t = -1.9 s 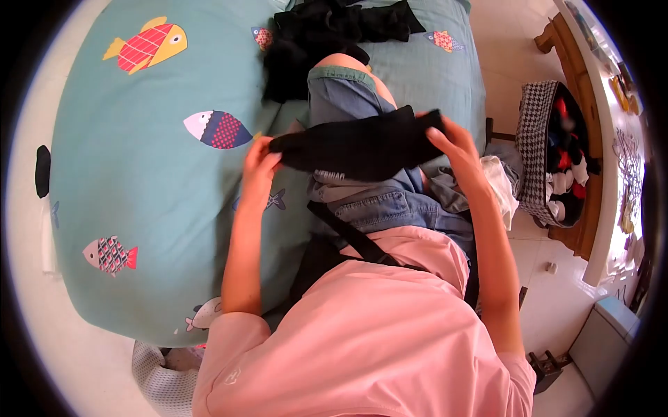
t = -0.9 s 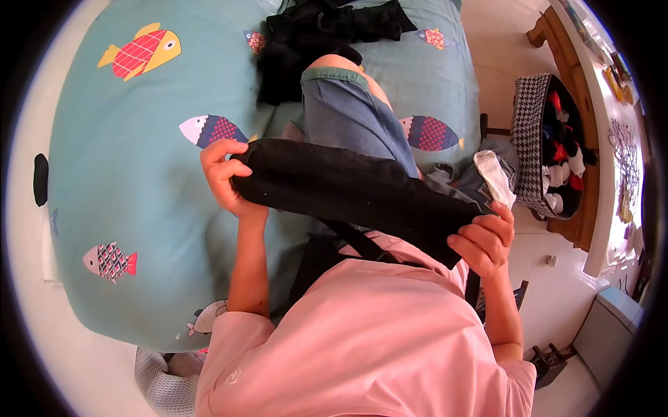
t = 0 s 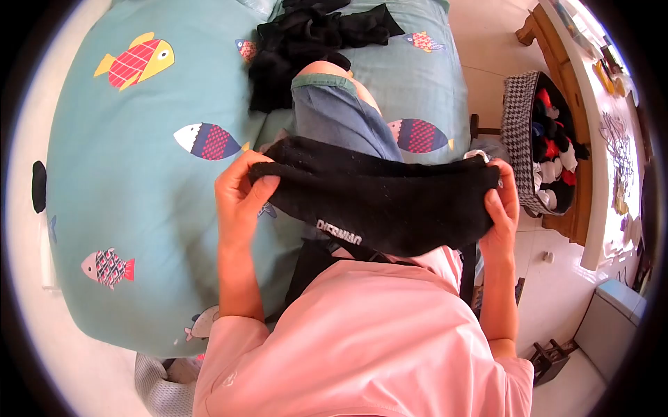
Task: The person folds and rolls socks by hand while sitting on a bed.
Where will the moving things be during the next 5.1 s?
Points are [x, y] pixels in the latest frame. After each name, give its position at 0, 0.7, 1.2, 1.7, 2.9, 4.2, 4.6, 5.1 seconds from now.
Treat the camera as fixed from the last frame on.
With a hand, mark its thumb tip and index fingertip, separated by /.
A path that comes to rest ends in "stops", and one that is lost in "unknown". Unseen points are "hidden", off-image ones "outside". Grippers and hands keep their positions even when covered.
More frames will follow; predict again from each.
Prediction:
pair of black socks with white lettering: [376, 202] [366, 183] [384, 184] [518, 247] hidden hidden hidden hidden
long dark sock: hidden hidden hidden hidden [293, 47] [358, 38] [362, 35] [364, 95]
left hand: [277, 181]/[273, 173] [295, 189]/[295, 174] [306, 178]/[303, 155] [474, 254]/[496, 221] [297, 61]/[308, 38] [241, 53]/[244, 48] [240, 80]/[247, 81] [228, 131]/[222, 125]
right hand: [487, 189]/[491, 163] [438, 193]/[440, 185] [467, 183]/[469, 174] [520, 254]/[528, 249] [446, 133]/[443, 122] [511, 45]/[482, 69] [566, 50]/[537, 52] [575, 92]/[555, 89]

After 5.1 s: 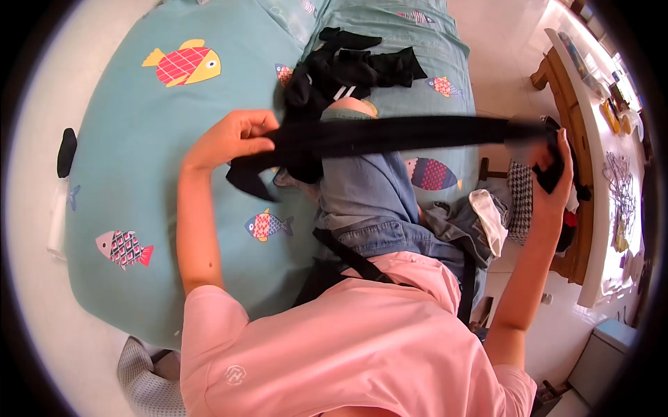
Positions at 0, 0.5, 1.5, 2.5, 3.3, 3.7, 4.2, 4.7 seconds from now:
long dark sock: [391, 133] [390, 199] [379, 197] [379, 197] [379, 197] [379, 197] [379, 197] hidden
long dark sock: hidden hidden [308, 85] [323, 49] [363, 213] [380, 222] [615, 233] [406, 197]
left hand: [274, 146]/[269, 140] [283, 221]/[289, 201] [302, 76]/[302, 68] [309, 34]/[330, 21] [242, 163]/[241, 163] [237, 161]/[236, 156] [446, 186]/[448, 163] [345, 178]/[346, 175]
right hand: [567, 134]/[550, 133] [505, 207]/[502, 193] [461, 194]/[459, 189] [432, 166]/[435, 137] [475, 240]/[479, 234] [500, 244]/[499, 246] unknown

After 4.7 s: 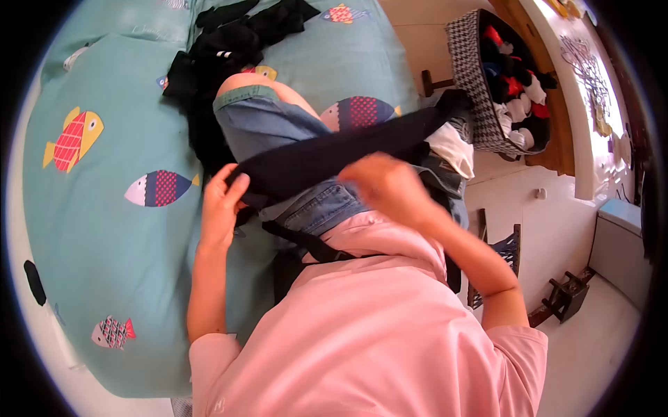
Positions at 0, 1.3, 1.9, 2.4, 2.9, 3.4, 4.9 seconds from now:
long dark sock: hidden [321, 206] [341, 188] [262, 192] [308, 208] [338, 200] [341, 125]
long dark sock: [339, 151] [321, 127] [321, 127] [321, 127] [321, 127] [321, 127] [344, 124]
left hand: [247, 172]/[250, 166] [220, 213]/[215, 213] [246, 207]/[244, 196] [120, 226]/[132, 214] [145, 202]/[152, 192] [143, 195]/[152, 185] [220, 137]/[225, 137]
right hand: [362, 187]/[347, 177] [454, 148]/[454, 148] [465, 196]/[464, 184] [470, 181]/[473, 173] [485, 182]/[478, 177] [477, 174]/[475, 178] [467, 93]/[467, 95]

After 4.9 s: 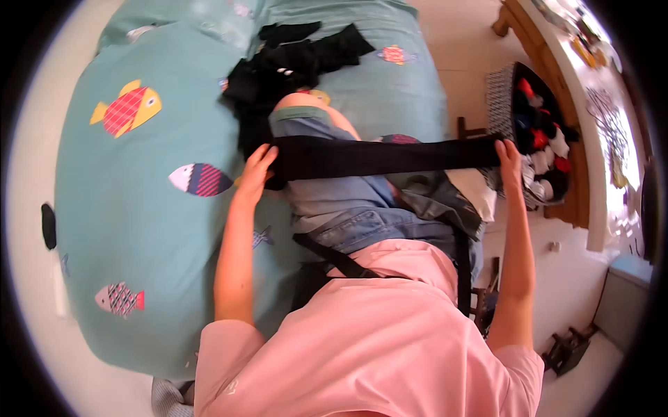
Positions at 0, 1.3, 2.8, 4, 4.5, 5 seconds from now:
long dark sock: [384, 157] [388, 148] [355, 192] [366, 203] [424, 194] [419, 196]
long dark sock: [384, 157] [391, 148] [356, 192] [365, 203] [415, 194] [408, 197]
left hand: [275, 146]/[278, 148] [275, 151]/[277, 148] [287, 186]/[269, 172] [351, 202]/[355, 188] [401, 197]/[418, 182] [400, 198]/[412, 179]
right hand: [496, 142]/[496, 145] [521, 137]/[518, 139] [377, 203]/[376, 189] [365, 200]/[372, 180] [411, 213]/[426, 191] [411, 219]/[427, 190]

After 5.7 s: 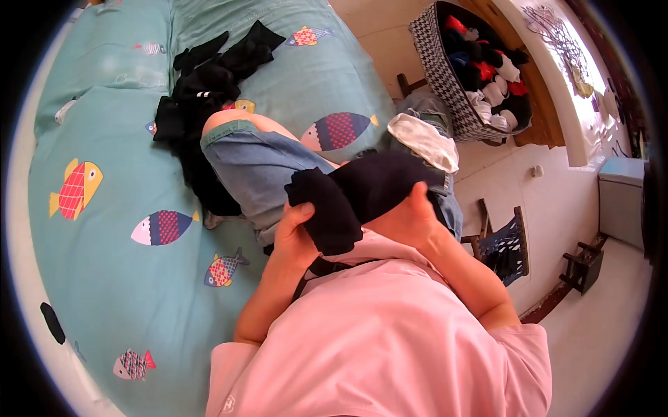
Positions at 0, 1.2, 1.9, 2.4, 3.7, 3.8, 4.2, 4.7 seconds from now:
long dark sock: [339, 203] [313, 173] [310, 170] [320, 167] [368, 203] [376, 195] [526, 99] hidden
long dark sock: [339, 203] [313, 173] [310, 170] [320, 167] [368, 203] [376, 195] [526, 99] hidden
left hand: [306, 207]/[317, 179] [283, 193]/[316, 163] [326, 198]/[305, 156] [308, 183]/[291, 144] [352, 201]/[355, 178] [364, 181]/[354, 160] [330, 172]/[329, 155] [179, 168]/[176, 160]
right hand: [408, 179]/[351, 167] [353, 197]/[324, 179] [349, 209]/[352, 201] [336, 198]/[351, 175] [385, 146]/[381, 152] [403, 173]/[384, 148] [530, 95]/[544, 91] [472, 86]/[472, 79]

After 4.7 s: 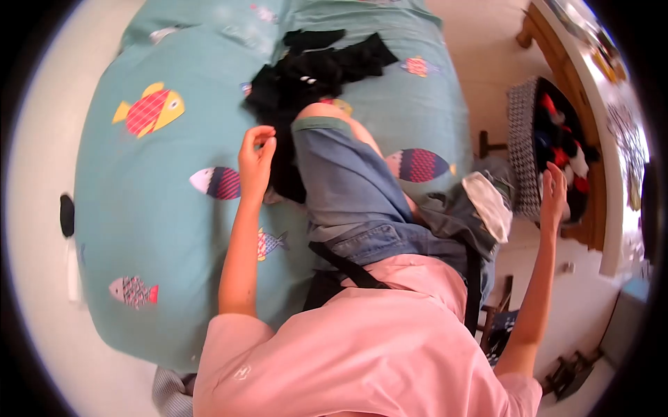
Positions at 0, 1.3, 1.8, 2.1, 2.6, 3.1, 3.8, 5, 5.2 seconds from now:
black crew sock: [286, 167] [398, 179] [337, 189] [333, 194] [332, 202] [332, 202] [332, 202] [327, 206] [315, 216]
black crew sock: hidden [267, 105] [267, 105] [267, 105] [267, 105] [249, 106] [357, 219] [337, 210] [327, 218]
left hand: [271, 139]/[271, 130] [330, 204]/[334, 184] [305, 196]/[305, 188] [280, 187]/[292, 185] [288, 128]/[284, 115] [216, 108]/[222, 108] [309, 193]/[314, 186] [279, 193]/[282, 192] [269, 200]/[273, 194]
right hand: [547, 172]/[549, 165] [420, 148]/[418, 125] [377, 191]/[376, 176] [388, 161]/[388, 161] [418, 184]/[415, 175] [430, 179]/[426, 178] [412, 197]/[406, 189] [395, 197]/[393, 184] [386, 197]/[388, 181]

